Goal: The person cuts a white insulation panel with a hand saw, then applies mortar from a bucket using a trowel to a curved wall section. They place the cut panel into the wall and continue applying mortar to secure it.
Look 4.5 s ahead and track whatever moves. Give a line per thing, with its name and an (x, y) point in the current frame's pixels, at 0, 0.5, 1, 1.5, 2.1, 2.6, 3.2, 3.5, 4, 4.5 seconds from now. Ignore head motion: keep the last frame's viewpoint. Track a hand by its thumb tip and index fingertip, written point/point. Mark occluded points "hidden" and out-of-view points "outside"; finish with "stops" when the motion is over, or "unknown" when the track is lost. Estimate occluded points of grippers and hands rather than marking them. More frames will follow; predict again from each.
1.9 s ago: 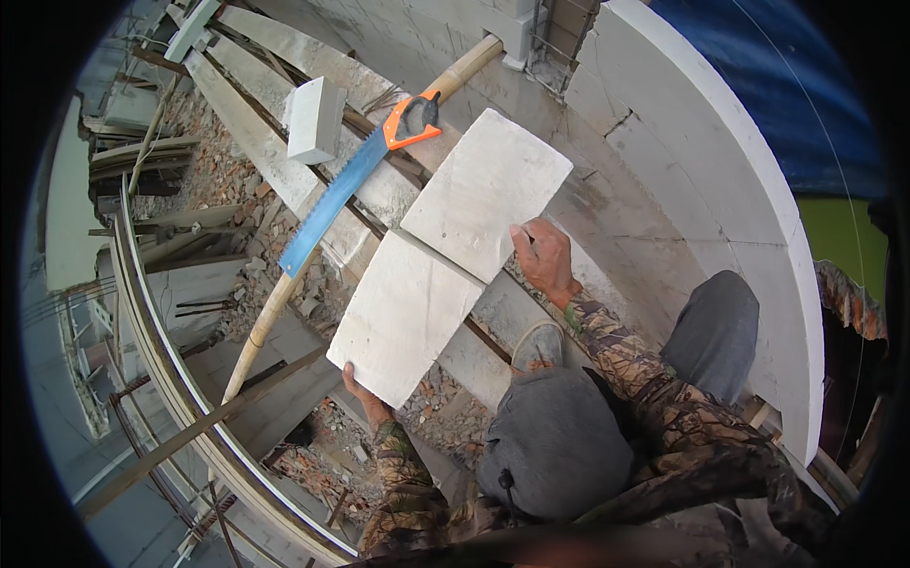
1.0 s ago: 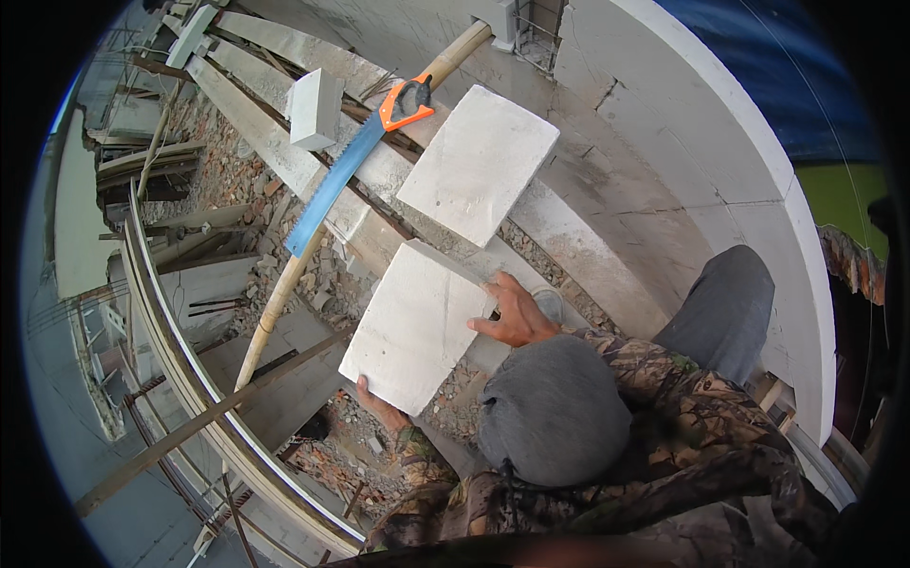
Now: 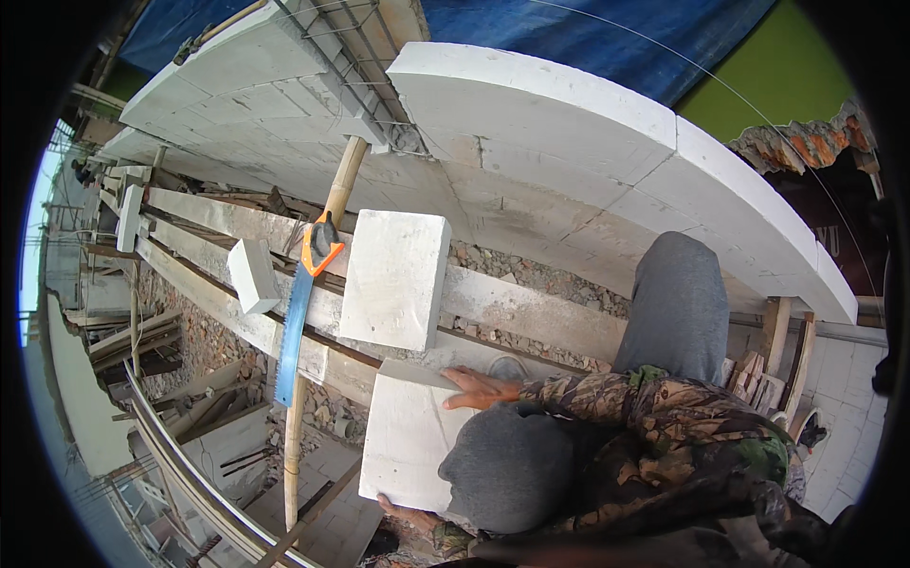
cut white block: (408, 437) (380, 339) (387, 286) (405, 236) hidden hidden hidden hidden hidden hidden
left hand: (382, 496)/(381, 479) (292, 364)/(313, 349) (318, 272)/(335, 271) (380, 196)/(384, 195) (619, 202)/(602, 178) (766, 247)/(787, 223) (764, 256)/(779, 215) (761, 253)/(780, 215) (764, 248)/(785, 213) (777, 232)/(783, 207)
right hand: (450, 409)/(441, 374) (453, 312)/(458, 294) (452, 285)/(474, 273) (758, 392)/(775, 379) (776, 454)/(772, 457) (840, 361)/(837, 359) (868, 323)/(865, 329) (865, 342)/(868, 349) (804, 433)/(804, 438) (756, 479)/(756, 480)

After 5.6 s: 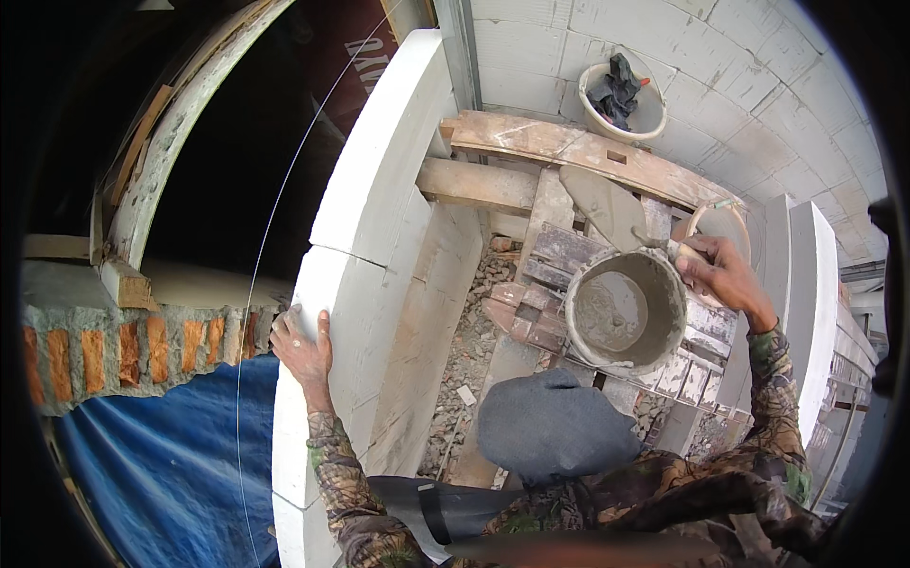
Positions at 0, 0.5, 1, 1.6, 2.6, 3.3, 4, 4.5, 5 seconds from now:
wooden-handled trowel: (633, 229) (419, 53) (411, 67) (484, 118) (670, 316) (413, 88) (410, 63) (410, 81) (428, 73)
right hand: (675, 259)/(677, 261) (415, 49)/(416, 57) (412, 72)/(405, 86) (500, 133)/(503, 138) (693, 333)/(691, 326) (411, 86)/(412, 98) (400, 54)/(404, 60) (402, 80)/(408, 86) (426, 78)/(437, 87)

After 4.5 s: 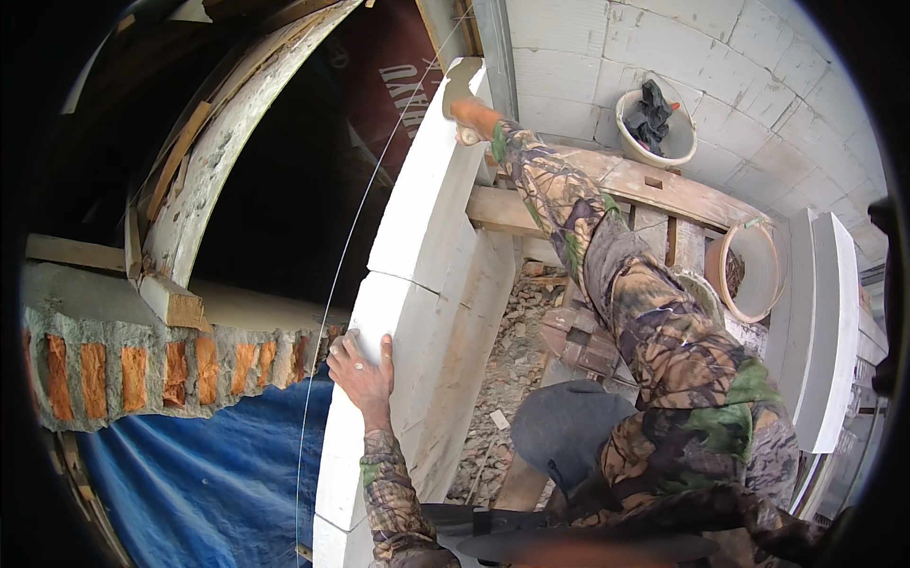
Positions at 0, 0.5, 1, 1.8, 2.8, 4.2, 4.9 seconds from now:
wooden-handled trowel: (459, 111) (479, 103) (501, 110) (509, 140) (482, 91) (703, 335) (451, 166)
right hand: (451, 109)/(456, 115) (476, 108)/(486, 116) (508, 104)/(521, 118) (539, 172)/(533, 152) (502, 137)/(505, 121) (729, 354)/(726, 344) (446, 160)/(444, 172)

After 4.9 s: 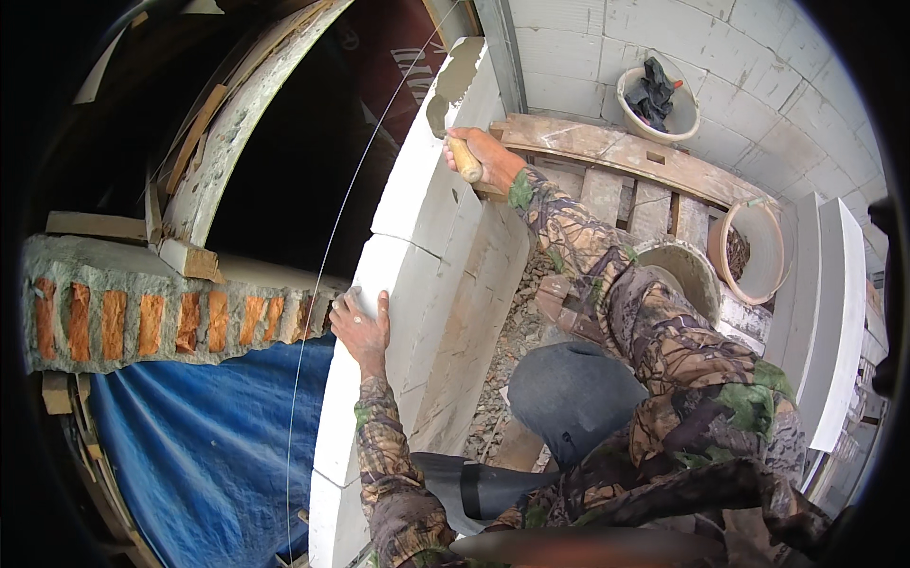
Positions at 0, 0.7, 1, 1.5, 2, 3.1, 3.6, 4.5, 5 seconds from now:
wooden-handled trowel: (449, 136) (485, 75) (481, 92) (452, 72) (473, 118) (690, 316) (579, 142) (586, 158) (713, 282)
left hand: (384, 294)/(354, 290) (388, 296)/(356, 293) (389, 298)/(357, 294) (389, 298)/(356, 294) (388, 297)/(355, 292) (383, 293)/(352, 289) (388, 296)/(356, 291) (386, 293)/(353, 290) (439, 389)/(407, 370)
right hand: (444, 131)/(443, 142) (497, 78)/(505, 78) (489, 88)/(500, 89) (464, 77)/(468, 69) (505, 149)/(500, 138) (711, 331)/(717, 327) (592, 166)/(592, 154) (604, 172)/(595, 166) (707, 274)/(700, 254)

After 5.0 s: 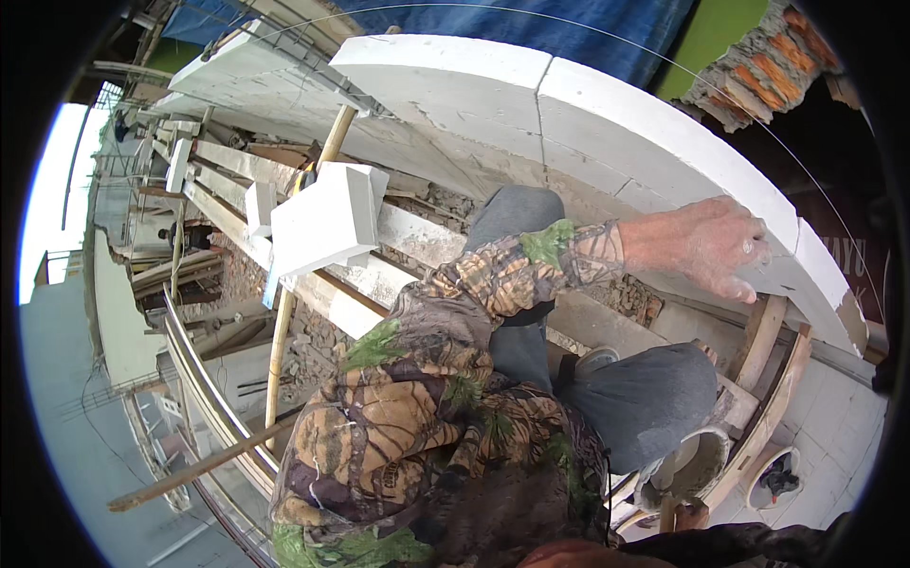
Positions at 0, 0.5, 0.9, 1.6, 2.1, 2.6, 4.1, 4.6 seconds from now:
cut white block: (324, 220) (324, 220) (320, 223) (295, 192) (309, 178) (333, 173) hidden hidden
left hand: (741, 295)/(745, 252) (361, 274)/(319, 260) (365, 254)/(325, 251) (293, 222)/(269, 180) (307, 210)/(292, 153) (306, 215)/(310, 163) unknown
right hand: (679, 504)/(691, 498) (726, 334)/(735, 315) (706, 300)/(714, 283) (675, 278)/(685, 263) (683, 309)/(695, 283) (698, 297)/(705, 273) unknown

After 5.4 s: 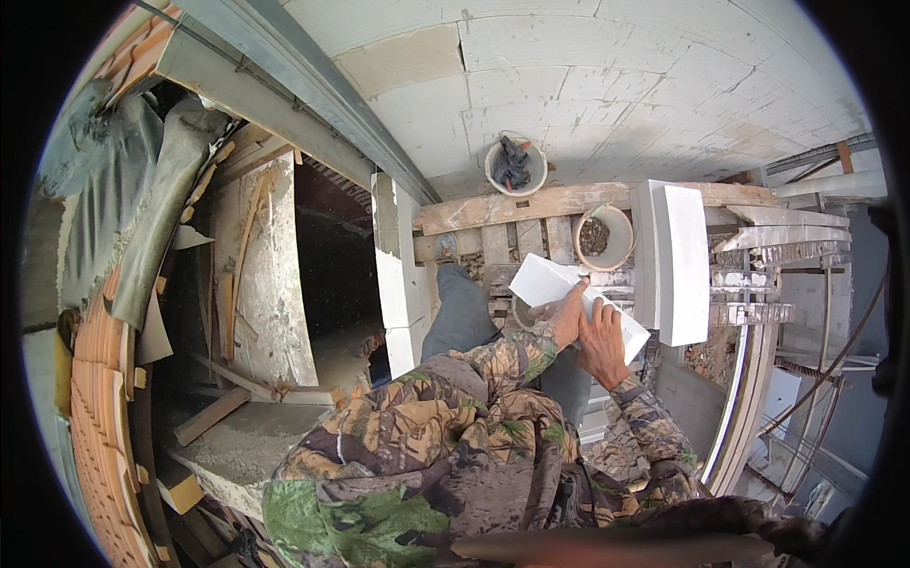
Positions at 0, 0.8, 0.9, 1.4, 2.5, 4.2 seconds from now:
cut white block: (572, 301) (362, 236) (348, 241) (343, 243) (368, 207) (370, 179)
left hand: (574, 282)/(567, 303) (378, 244)/(325, 242) (364, 251)/(311, 242) (356, 263)/(321, 236) (385, 224)/(351, 211) (388, 197)/(353, 186)
right hand: (586, 349)/(585, 301) (516, 281)/(517, 233) (532, 282)/(533, 236) (571, 280)/(578, 256) (587, 282)/(592, 267) (566, 277)/(572, 264)

